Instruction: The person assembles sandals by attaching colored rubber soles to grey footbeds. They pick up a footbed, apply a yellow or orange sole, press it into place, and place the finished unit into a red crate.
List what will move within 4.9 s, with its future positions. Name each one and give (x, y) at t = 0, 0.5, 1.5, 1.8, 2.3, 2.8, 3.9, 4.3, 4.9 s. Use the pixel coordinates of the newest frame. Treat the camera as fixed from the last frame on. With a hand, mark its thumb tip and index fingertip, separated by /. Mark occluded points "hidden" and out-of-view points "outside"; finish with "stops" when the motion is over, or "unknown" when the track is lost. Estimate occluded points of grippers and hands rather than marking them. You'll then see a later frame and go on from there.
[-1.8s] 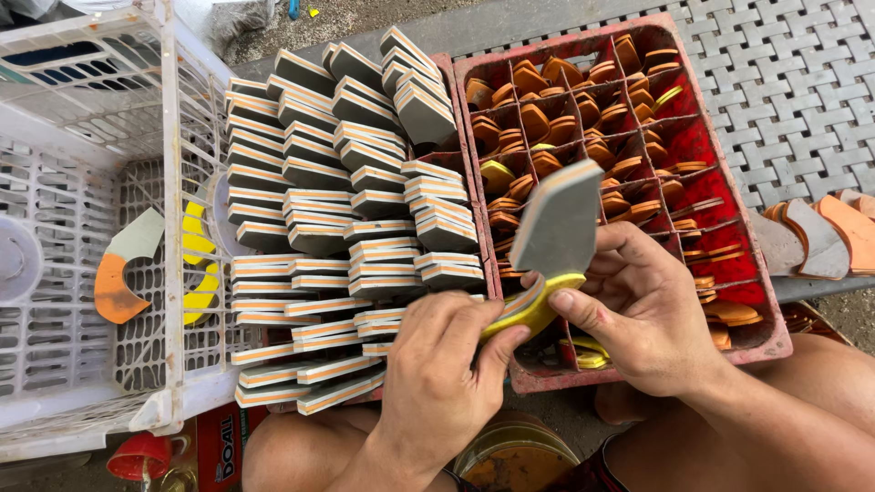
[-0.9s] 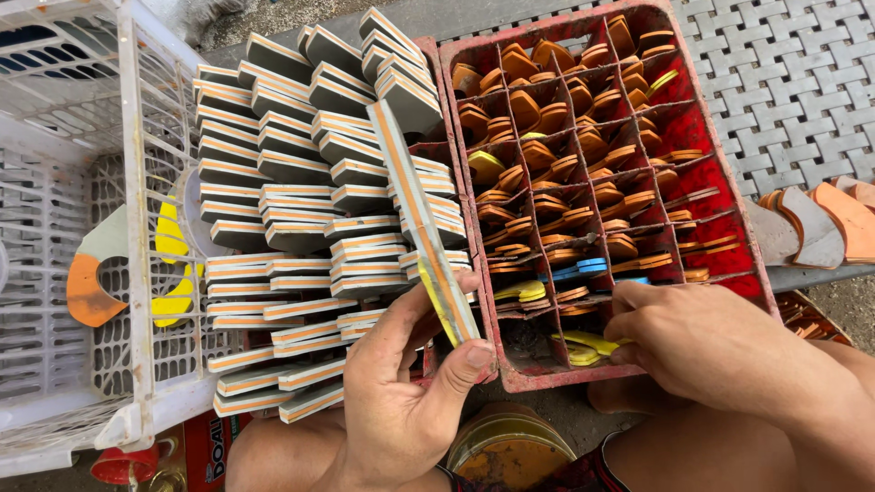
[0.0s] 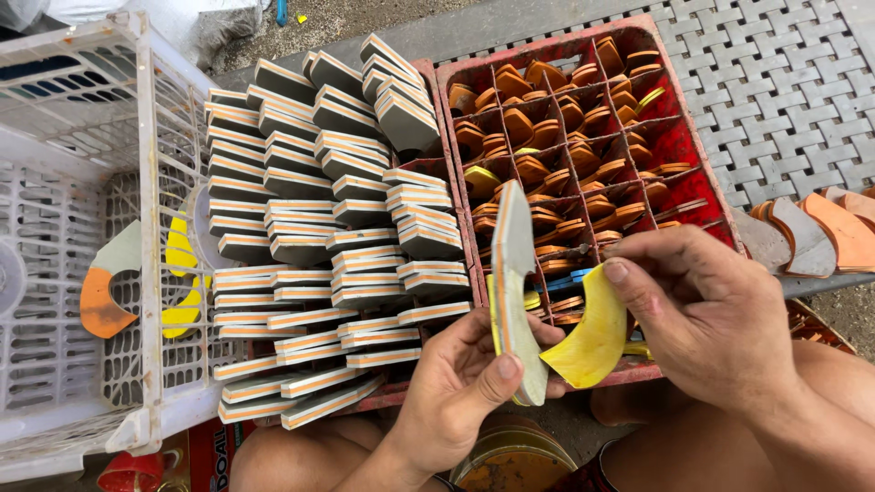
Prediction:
grey layered footbed with yellow end: (513, 290) (506, 271) (524, 268) (525, 268) (526, 268) (525, 266) (530, 273) (519, 274) (593, 256)
curved yellow rubber sole: (593, 335) (572, 351) (544, 329) (540, 323) (539, 321) (540, 322) (546, 328) (538, 326) (534, 325)
left hand: (518, 360)/(537, 324) (521, 367)/(529, 314) (538, 356)/(531, 304) (539, 358)/(531, 303) (544, 362)/(537, 307) (545, 363)/(538, 307) (550, 371)/(549, 314) (546, 367)/(545, 312) (536, 354)/(546, 324)
right hand: (619, 275)/(621, 257) (575, 322)/(576, 309) (549, 312)/(547, 281) (548, 309)/(546, 278) (549, 306)/(543, 278) (548, 313)/(543, 283) (552, 311)/(545, 282) (541, 317)/(533, 289) (549, 291)/(549, 267)

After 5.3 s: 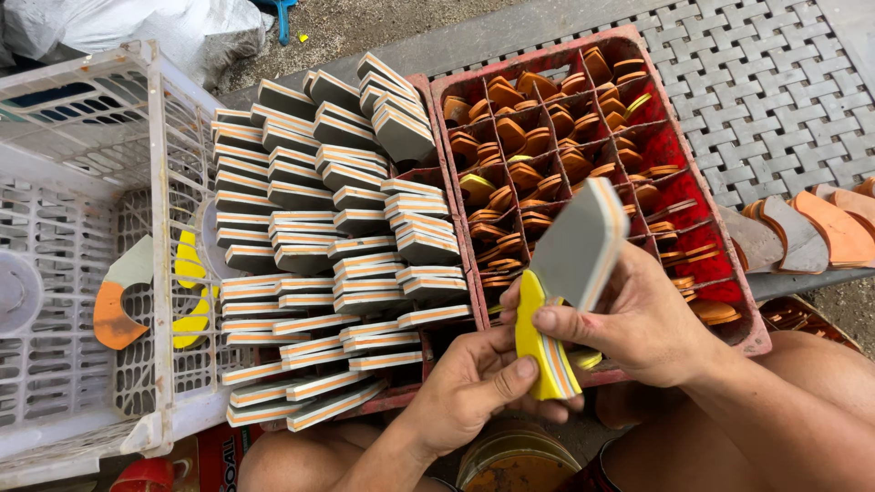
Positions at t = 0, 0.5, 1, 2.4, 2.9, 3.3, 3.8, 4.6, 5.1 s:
grey layered footbed with yellow end: (567, 276) (539, 281) (527, 288) (562, 308) (574, 324) (575, 341) (578, 340) (115, 291) (173, 311)
curved yellow rubber sole: (535, 339) (548, 352) (539, 352) (549, 371) (584, 394) (595, 400) (587, 399) (78, 318) (169, 354)
left hand: (529, 360)/(562, 347) (532, 345)/(554, 341) (526, 355)/(542, 333) (533, 364)/(538, 335) (500, 330)/(589, 370) (580, 326)/(601, 337) (568, 321)/(588, 339) (113, 318)/(58, 365) unknown
right hand: (540, 318)/(532, 269) (528, 310)/(542, 283) (525, 429)/(504, 237) (505, 338)/(499, 308) (631, 236)/(557, 316) (639, 289)/(580, 331) (636, 296)/(569, 328) (565, 258)/(586, 251) (576, 303)/(574, 285)

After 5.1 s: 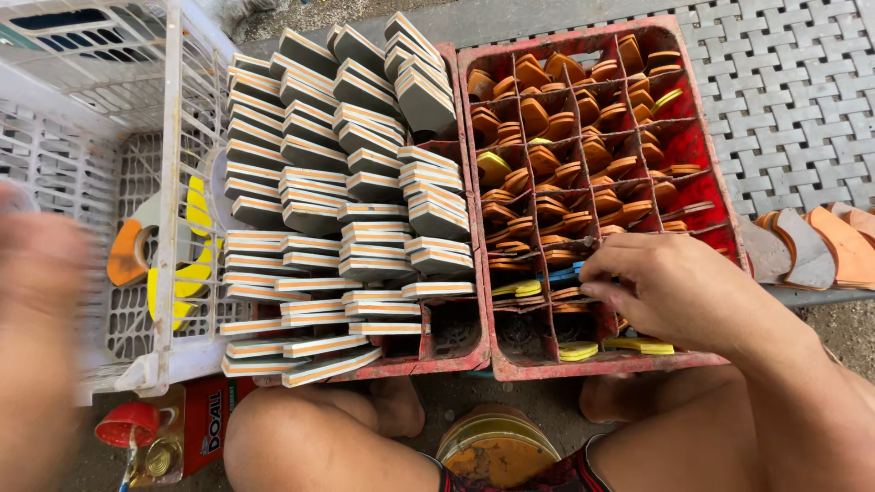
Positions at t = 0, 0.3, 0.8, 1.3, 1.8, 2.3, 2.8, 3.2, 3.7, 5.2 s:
grey layered footbed with orange stripe: (384, 329) (384, 329) (384, 329) (362, 343) (466, 264) (436, 247) (460, 257) (471, 261) (473, 264) (494, 267)
curved yellow rubber sole: (578, 350) (578, 350) (578, 350) (578, 350) (578, 350) (578, 350) (578, 350) (578, 350) (580, 347) (558, 338)
right hand: (588, 294)/(587, 275) (576, 292)/(582, 276) (397, 361)/(398, 326) (374, 350)/(364, 336) (482, 300)/(488, 267) (600, 374)/(590, 350) (582, 386)/(592, 351) (582, 388)/(591, 351) (581, 379)/(573, 329) (558, 301)/(555, 286)

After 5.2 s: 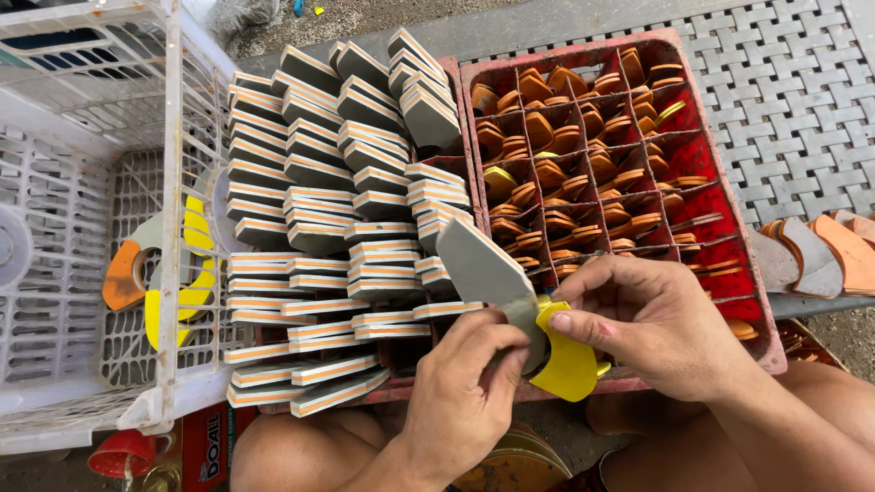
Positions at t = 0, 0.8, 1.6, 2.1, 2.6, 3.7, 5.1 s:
grey layered footbed with orange stripe: (498, 284) (500, 298) (515, 267) (516, 299) (494, 285) (516, 302) (494, 290)
curved yellow rubber sole: (566, 355) (528, 356) (530, 332) (530, 351) (547, 336) (531, 351) (517, 343)
left hand: (530, 355)/(518, 340) (540, 394)/(512, 337) (529, 356)/(490, 320) (528, 358)/(524, 317) (527, 339)/(526, 305) (533, 349)/(535, 315) (519, 340)/(525, 309)
right hand: (566, 320)/(562, 304) (554, 321)/(544, 315) (553, 311)/(560, 270) (544, 330)/(536, 283) (542, 316)/(545, 295) (532, 325)/(529, 294) (521, 412)/(509, 273)

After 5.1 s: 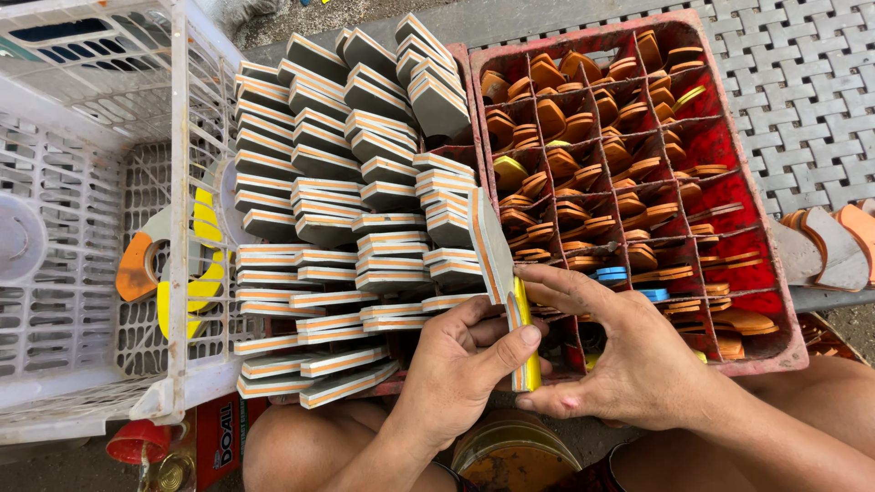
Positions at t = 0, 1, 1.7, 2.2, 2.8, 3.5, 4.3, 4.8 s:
grey layered footbed with orange stripe: (503, 280) (540, 288) (548, 263) (571, 249) (564, 245) (582, 248) (577, 258) (577, 363)
curved yellow rubber sole: (526, 335) (546, 349) (558, 332) (557, 320) (549, 312) (560, 321) (551, 325) (569, 415)
left hand: (529, 331)/(535, 299) (544, 350)/(543, 313) (537, 352)/(552, 331) (570, 390)/(541, 300) (560, 374)/(528, 289) (532, 361)/(522, 291) (537, 352)/(518, 343) (568, 396)/(558, 360)
right hand: (529, 405)/(518, 263) (551, 309)/(560, 291) (565, 308)/(572, 265) (590, 297)/(590, 261) (581, 294)/(600, 274) (609, 296)/(619, 276) (578, 298)/(570, 237) (598, 361)/(552, 316)

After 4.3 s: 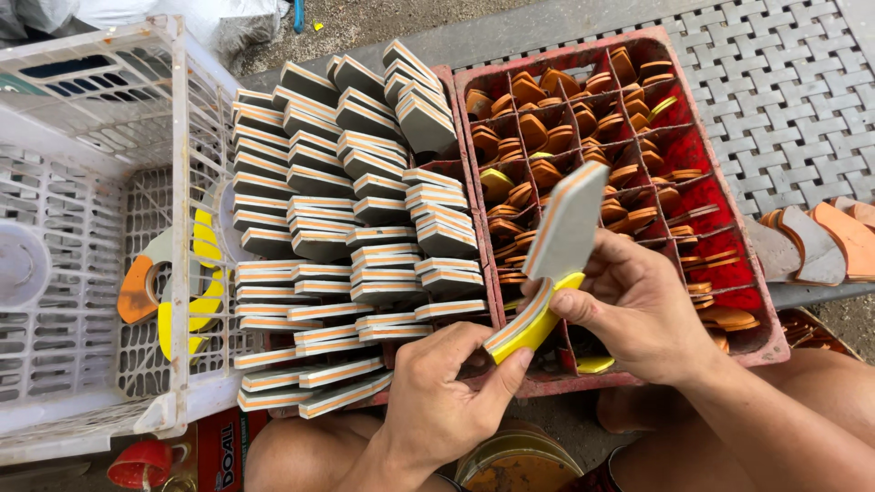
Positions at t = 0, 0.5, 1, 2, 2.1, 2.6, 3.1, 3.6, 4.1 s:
grey layered footbed with orange stripe: (558, 260) (561, 360) (529, 300) (489, 291) (503, 303) (495, 296) (512, 289) (537, 269) (527, 293)
curved yellow rubber sole: (536, 325) (555, 411) (535, 368) (518, 336) (529, 362) (522, 356) (517, 355) (533, 344) (519, 335)
left hand: (523, 351)/(505, 343) (553, 392)/(546, 359) (531, 344)/(529, 318) (515, 341)/(537, 328) (522, 358)/(547, 351) (530, 349)/(545, 362) (542, 380)/(549, 366) (558, 398)/(519, 333) (534, 347)/(496, 328)
right hand: (561, 298)/(552, 241) (579, 356)/(536, 316) (530, 317)/(515, 286) (537, 366)/(514, 271) (533, 326)/(514, 288) (524, 328)/(510, 311) (546, 314)/(549, 300) (562, 307)/(580, 300) (543, 319)/(523, 293)

